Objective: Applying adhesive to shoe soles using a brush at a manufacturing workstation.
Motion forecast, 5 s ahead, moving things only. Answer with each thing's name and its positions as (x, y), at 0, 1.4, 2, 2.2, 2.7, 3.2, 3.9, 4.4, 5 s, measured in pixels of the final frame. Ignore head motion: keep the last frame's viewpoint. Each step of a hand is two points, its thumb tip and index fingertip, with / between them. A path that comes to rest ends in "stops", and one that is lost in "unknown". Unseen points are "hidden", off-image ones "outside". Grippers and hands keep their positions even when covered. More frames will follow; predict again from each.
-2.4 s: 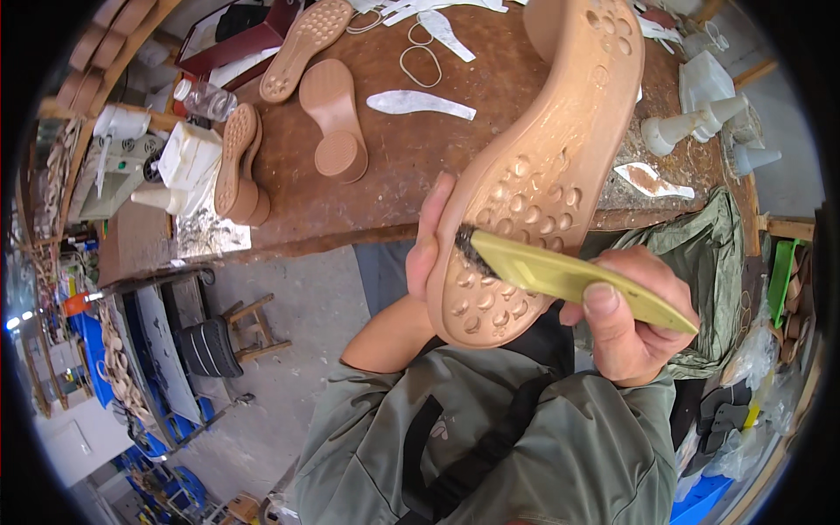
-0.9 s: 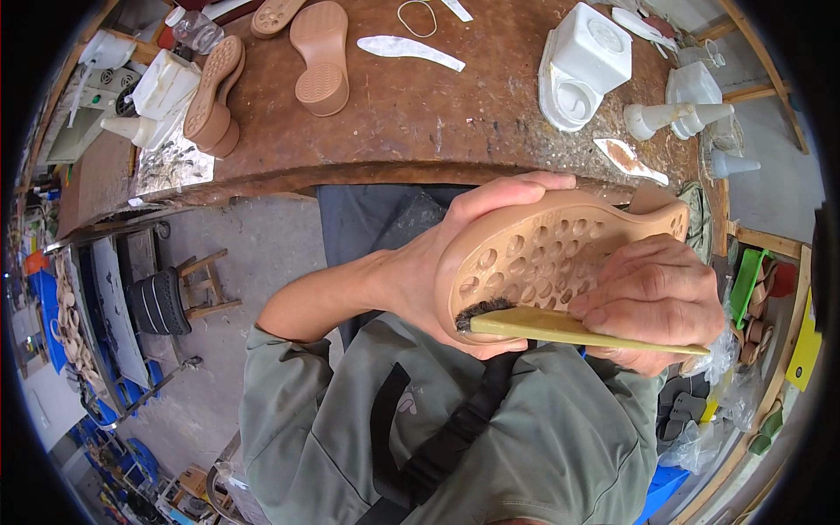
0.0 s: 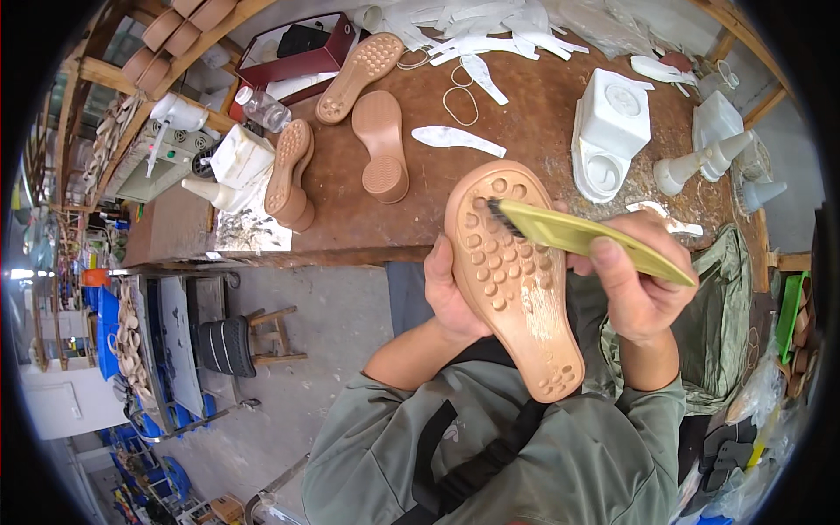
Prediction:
yellow-green glue brush: (587, 238) (596, 254) (598, 244) (676, 185) (624, 189) (625, 189) (621, 190) (602, 296) (570, 373)
tan heeled shoe sole: (516, 276) (519, 278) (509, 269) (504, 287) (515, 229) (519, 218) (559, 215) (554, 236) (524, 256)
left hand: (429, 235)/(517, 179) (441, 218)/(528, 177) (443, 200)/(511, 179) (454, 232)/(521, 219) (485, 237)/(527, 238) (493, 220)/(519, 217) (513, 235)/(557, 232) (499, 262)/(538, 240) (466, 240)/(534, 215)
right hand: (596, 247)/(602, 226) (598, 291)/(599, 265) (595, 240)/(551, 207) (674, 181)/(672, 157) (622, 189)/(623, 184) (626, 185)/(622, 187) (633, 191)/(631, 178) (599, 302)/(610, 284) (568, 384)/(587, 363)

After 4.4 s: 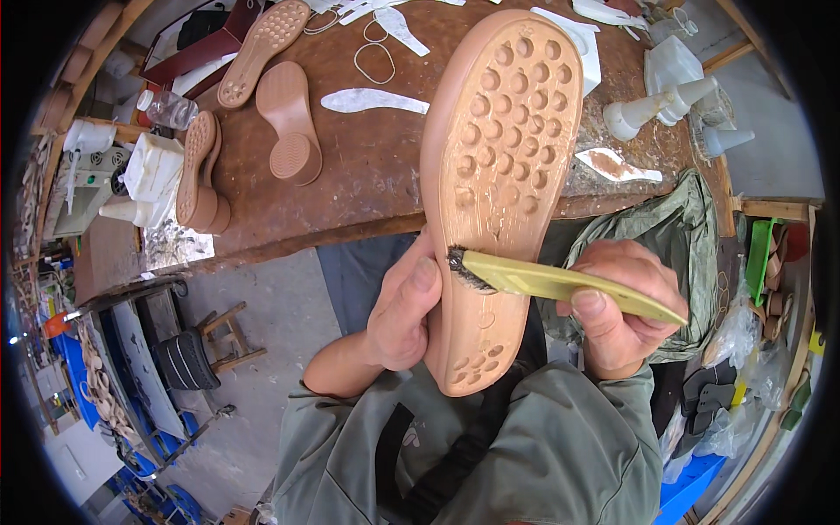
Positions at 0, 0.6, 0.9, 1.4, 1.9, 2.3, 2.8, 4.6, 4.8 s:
yellow-green glue brush: (564, 285) (532, 379) (525, 395) (524, 415) (532, 419) (535, 419) (600, 323) outside (416, 1)
tan heeled shoe sole: (495, 210) (457, 243) (467, 256) (493, 268) (512, 306) (499, 329) (492, 316) hidden hidden
left hand: (426, 258)/(476, 214) (378, 235)/(466, 187) (388, 222)/(476, 192) (433, 218)/(510, 215) (480, 243)/(526, 258) (498, 252)/(532, 276) (480, 263)/(522, 268) unknown
right hand: (561, 292)/(574, 269) (532, 388)/(552, 368) (524, 406)/(542, 388) (528, 416)/(534, 405) (528, 425)/(530, 413) (520, 417)/(517, 407) (615, 341)/(587, 317) outside outside

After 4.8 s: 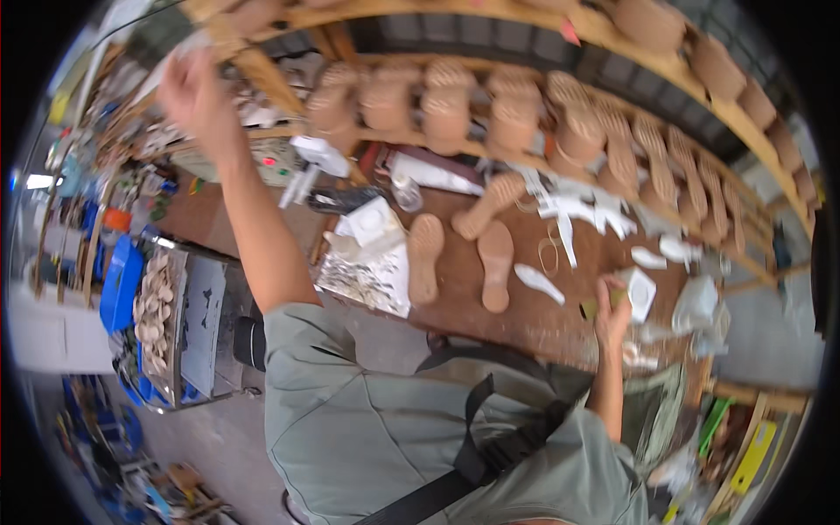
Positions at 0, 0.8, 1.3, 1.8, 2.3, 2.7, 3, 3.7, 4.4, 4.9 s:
yellow-green glue brush: (598, 306) (656, 363) (620, 366) (620, 368) (631, 352) (623, 348) (617, 347) (620, 356) (631, 377) (620, 393)
tan heeled shoe sole: (488, 205) (537, 252) (529, 320) (538, 322) (565, 338) (559, 349) (564, 354) hidden hidden hidden
left hand: (233, 47)/(216, 48) (508, 281)/(511, 256) (553, 332)/(546, 311) (558, 333)/(551, 292) (561, 363)/(540, 323) (545, 380)/(560, 341) (557, 386)/(547, 343) unknown
right hand: (603, 285)/(604, 281) (662, 334)/(678, 301) (630, 350)/(631, 328) (638, 356)/(630, 340) (632, 352)/(631, 346) (620, 346)/(621, 343) (614, 346)/(616, 342) (622, 351)/(619, 349) (633, 376)/(632, 370) (617, 393)/(622, 387)

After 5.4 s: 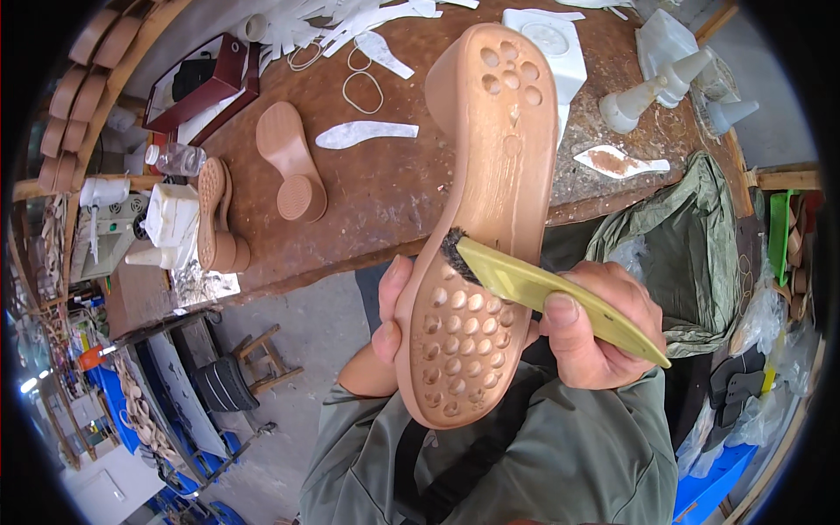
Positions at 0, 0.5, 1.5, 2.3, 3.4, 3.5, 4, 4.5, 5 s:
yellow-green glue brush: (554, 294) (532, 296) (565, 145) (508, 269) (479, 428) (484, 427) (506, 435) (530, 421) (500, 265)
tan heeled shoe sole: hidden hidden (445, 158) (461, 191) (481, 334) (484, 335) (491, 358) (494, 355) (427, 310)
right hand: (541, 301)/(559, 273) (531, 304)/(533, 273) (557, 143)/(557, 139) (509, 276)/(516, 246) (476, 431)/(479, 423) (480, 429)/(482, 421) (505, 435)/(503, 431) (537, 421)/(529, 413) (497, 267)/(501, 241)

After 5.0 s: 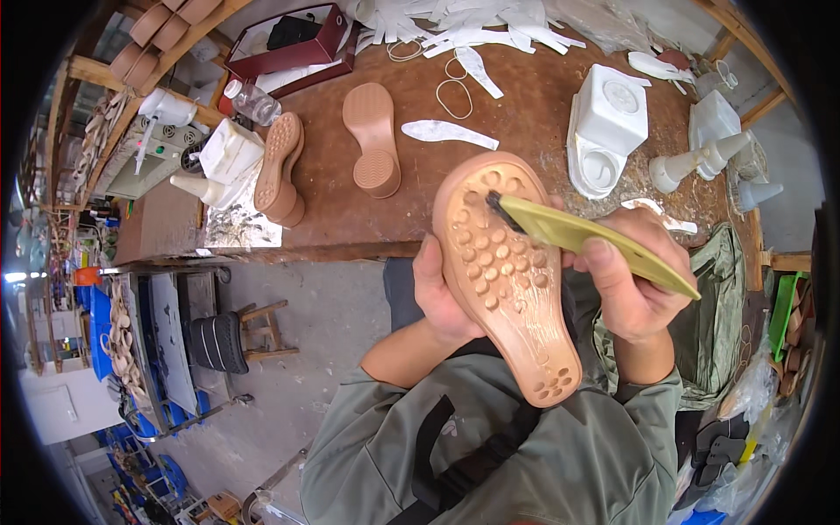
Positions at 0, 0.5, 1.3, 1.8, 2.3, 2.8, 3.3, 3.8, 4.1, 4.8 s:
yellow-green glue brush: (591, 239) (555, 282) (638, 238) (622, 187) (622, 187) (617, 188) (611, 268) (597, 343) (579, 370) (560, 399)
tan heeled shoe sole: (509, 276) (511, 272) (519, 275) (519, 221) (530, 224) (563, 221) (561, 235) (546, 250) (531, 260) (540, 285)
left hand: (417, 229)/(516, 175) (414, 218)/(533, 177) (455, 232)/(533, 219) (488, 218)/(530, 218) (504, 216)/(540, 224) (523, 218)/(570, 233) (510, 255)/(568, 263) (490, 258)/(558, 240) (481, 235)/(552, 225) (508, 230)/(569, 241)
right hand: (587, 240)/(595, 220) (546, 297)/(555, 268) (633, 249)/(630, 226) (620, 185)/(622, 180) (623, 182)/(617, 186) (614, 189)/(613, 179) (604, 272)/(617, 254) (594, 352)/(605, 332) (571, 381)/(587, 360) (556, 406)/(568, 389)

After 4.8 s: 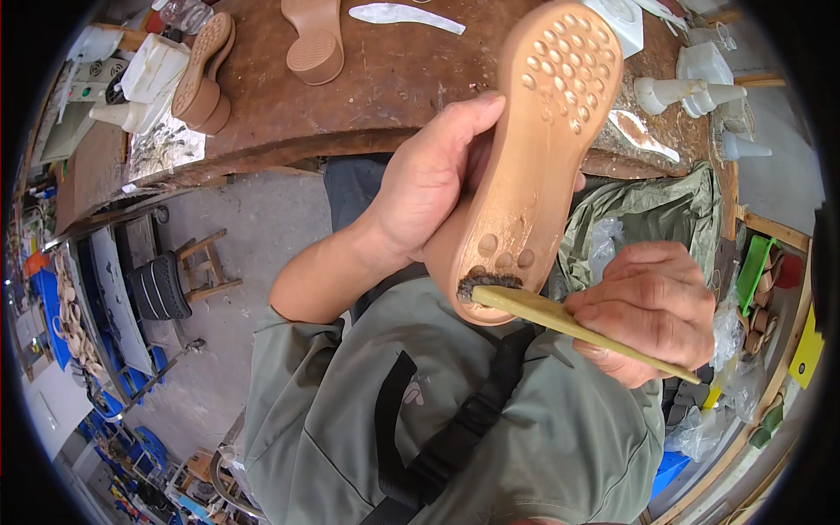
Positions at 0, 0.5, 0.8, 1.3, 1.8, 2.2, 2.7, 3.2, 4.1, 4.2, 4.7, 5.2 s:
yellow-green glue brush: (575, 325) (599, 288) (591, 321) (607, 318) (665, 235) (663, 161) (720, 166) (655, 139) (600, 17) outside outside (492, 20)
tan heeled shoe sole: (532, 171) (546, 204) (546, 210) (533, 238) (515, 234) (559, 118) (542, 94) (461, 93) hidden hidden hidden hidden
tan heeled shoe sole: (203, 74) (203, 74) (203, 74) (203, 74) (203, 74) (203, 74) (203, 74) (203, 74) (203, 74) (203, 74) (203, 74) (225, 76)
left hand: (491, 92)/(566, 122) (521, 125)/(573, 148) (533, 132)/(583, 161) (550, 152)/(579, 187) (536, 159)/(563, 197) (488, 122)/(553, 131) (498, 164)/(519, 107) (380, 103)/(479, 99) unknown
right hand: (567, 336)/(589, 311) (601, 318)/(612, 273) (590, 335)/(591, 301) (592, 326)/(587, 301) (689, 261)/(638, 236) (664, 158)/(664, 138) (728, 163)/(729, 129) (612, 102)/(649, 37) outside outside unknown

